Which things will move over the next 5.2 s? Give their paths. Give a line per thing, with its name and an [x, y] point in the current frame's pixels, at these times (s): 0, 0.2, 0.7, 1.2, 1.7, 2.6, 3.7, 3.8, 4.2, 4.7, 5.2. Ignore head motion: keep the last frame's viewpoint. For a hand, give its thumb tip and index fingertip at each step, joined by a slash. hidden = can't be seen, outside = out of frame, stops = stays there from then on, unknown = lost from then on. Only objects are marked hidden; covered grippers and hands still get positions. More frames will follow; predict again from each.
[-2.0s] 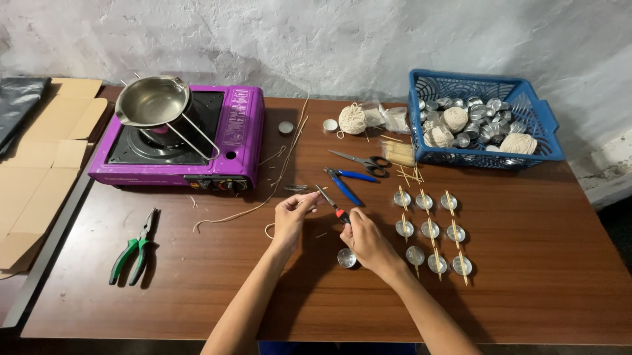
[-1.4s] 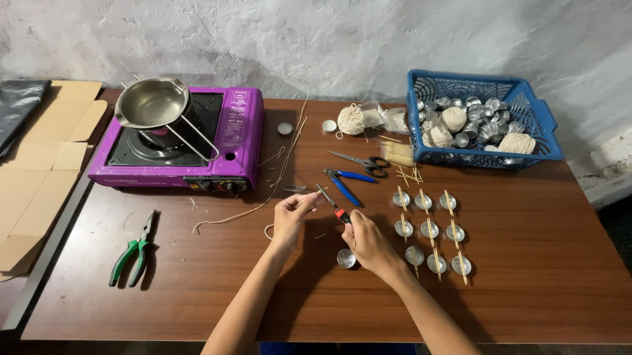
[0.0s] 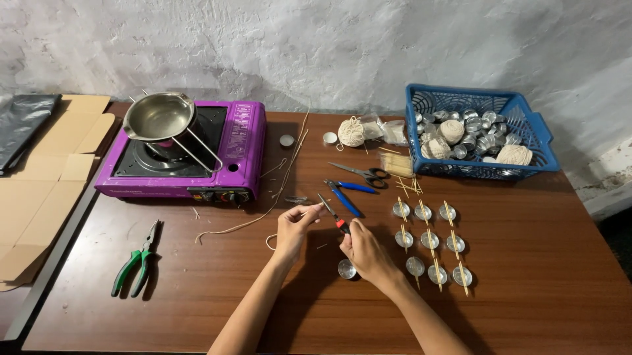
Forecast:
wooden toothpick wick holder: [319, 204] [314, 210] [320, 205] [316, 203] [318, 203] [318, 203] [338, 216] [340, 221] [341, 225] stops
left hand: [323, 205]/[322, 205] [327, 207]/[324, 204] [319, 208]/[320, 202] [316, 204]/[312, 195] [321, 205]/[315, 197] [321, 205]/[315, 197] [335, 220]/[334, 211] [339, 224]/[338, 216] [342, 227]/[341, 223] [345, 230]/[344, 228] [339, 226]/[340, 223]
right hand: [346, 237]/[351, 241] [348, 237]/[352, 243] [350, 237]/[353, 246] [348, 236]/[351, 243] [346, 236]/[351, 243] [346, 234]/[350, 239] [344, 225]/[344, 216] [347, 223]/[346, 217] [348, 225]/[345, 223] stops

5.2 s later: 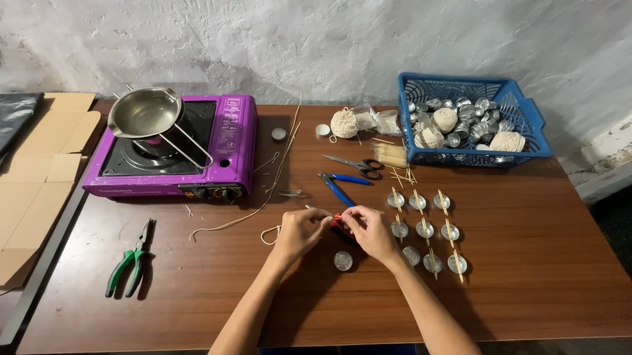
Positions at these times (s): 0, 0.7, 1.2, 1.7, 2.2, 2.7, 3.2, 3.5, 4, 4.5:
small candle wick: [317, 239] [317, 239] [317, 239] [317, 239] [317, 239] [318, 227] [319, 215] [319, 207] [323, 211] [327, 212]
left hand: [332, 219]/[334, 216] [330, 220]/[330, 218] [327, 219]/[328, 220] [327, 220]/[330, 219] [324, 227]/[317, 209] [316, 221]/[309, 217] [306, 229]/[302, 225] [319, 211]/[316, 209] [325, 214]/[313, 207] [329, 215]/[313, 207]
right hand: [344, 217]/[343, 216] [344, 215]/[342, 216] [342, 218]/[339, 220] [344, 217]/[341, 219] [349, 213]/[347, 214] [354, 211]/[353, 211] [356, 211]/[354, 211] [355, 209]/[353, 209] [353, 211]/[353, 210] [347, 212]/[346, 212]

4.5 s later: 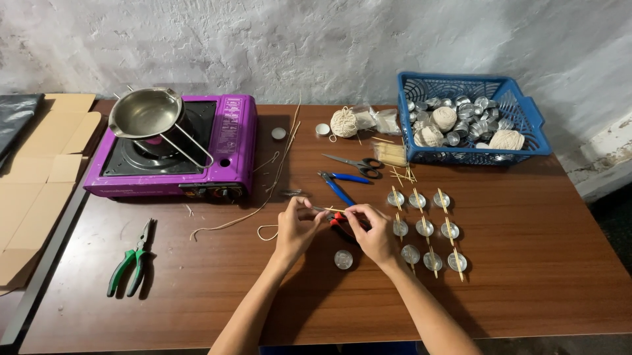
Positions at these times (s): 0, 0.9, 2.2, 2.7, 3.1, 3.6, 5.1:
wooden toothpick wick holder: [335, 210] [332, 210] [332, 213] [332, 212] [333, 210] [326, 216] [323, 222]
left hand: [329, 213]/[312, 206] [334, 213]/[329, 202] [329, 208]/[326, 207] [329, 207]/[325, 203] [330, 209]/[328, 204] [334, 217]/[333, 216] [332, 216]/[332, 221]
right hand: [347, 210]/[346, 211] [343, 212]/[342, 213] [339, 214]/[339, 214] [339, 213]/[338, 214] [341, 213]/[339, 212] [338, 217]/[335, 218] [337, 219]/[333, 221]

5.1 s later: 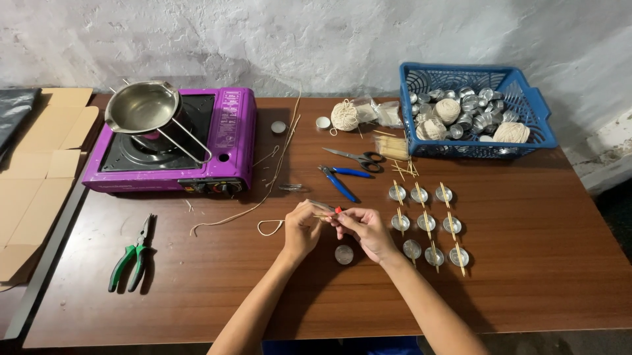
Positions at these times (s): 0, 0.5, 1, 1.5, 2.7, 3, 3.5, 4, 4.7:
wooden toothpick wick holder: [324, 218] [324, 218] [326, 215] [327, 216] [345, 254] stops
left hand: [333, 213]/[333, 217] [333, 214]/[330, 218] [334, 214]/[333, 216] [332, 213]/[330, 217] [341, 242]/[348, 241] [342, 241]/[348, 241] [342, 242]/[348, 240] [340, 240]/[347, 240] [334, 272]/[332, 243]
right hand: [338, 215]/[334, 217] [337, 217]/[334, 220] [341, 214]/[338, 217] [339, 216]/[336, 219] [348, 265]/[348, 277] [346, 266]/[349, 278] [345, 269]/[347, 275] [344, 274]/[348, 277] [355, 268]/[354, 245]

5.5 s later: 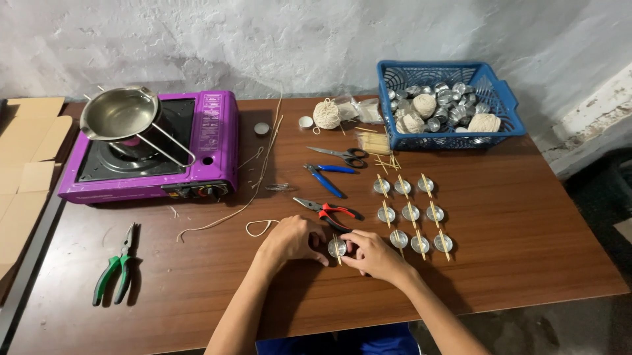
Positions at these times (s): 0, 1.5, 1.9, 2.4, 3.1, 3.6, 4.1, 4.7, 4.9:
wooden toothpick wick holder: [338, 249] [445, 184] stops
aluminium tealight cup: [337, 248] [445, 183] stops
aluminium tealight cup: hidden hidden hidden hidden [436, 123] [325, 248] [318, 256] stops
short looped cotton string: [258, 227] hidden hidden hidden hidden [269, 222] [282, 197] [281, 191] [281, 190]
left hand: [328, 267]/[324, 242] [341, 229]/[328, 229] [339, 226]/[327, 227] [337, 223]/[328, 223] [307, 214]/[298, 207] [267, 222]/[264, 220] [280, 199]/[281, 196] [282, 194]/[280, 191] [281, 193]/[279, 190]
right hand: [345, 258]/[340, 239] [456, 192]/[451, 175] [470, 137]/[468, 130] [439, 125]/[437, 124] [435, 123]/[433, 111] [324, 243]/[321, 238] [348, 178]/[338, 159] [351, 165]/[344, 155] [351, 163]/[341, 148]

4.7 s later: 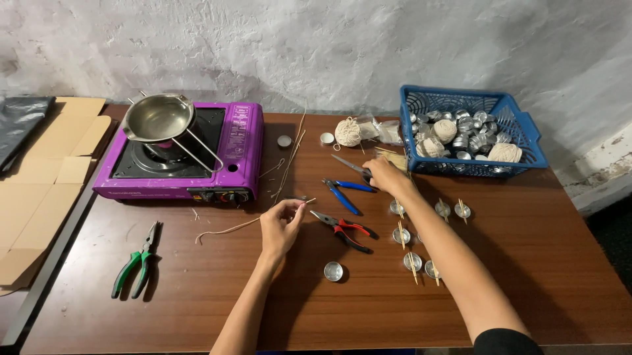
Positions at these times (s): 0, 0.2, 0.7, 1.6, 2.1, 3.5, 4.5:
black-handled scissors: [357, 169] [360, 168] [340, 236] [354, 212] [369, 173] stops
blue-handled wire cutters: [344, 190] [344, 190] [344, 190] [344, 190] [344, 190] [345, 190] [333, 200]
short looped cotton string: [304, 203] [304, 202] [322, 218] [301, 219] [295, 231] [295, 231] hidden
left hand: [305, 206]/[303, 204] [305, 205]/[303, 203] [326, 218]/[326, 217] [302, 222]/[300, 218] [295, 203]/[298, 194] [308, 200]/[303, 195] [314, 204]/[308, 201]
right hand: [372, 184]/[365, 173] [373, 182]/[364, 166] [338, 251]/[330, 247] [364, 227]/[359, 214] [379, 186]/[376, 180] [348, 204]/[348, 187] [330, 217]/[325, 204]

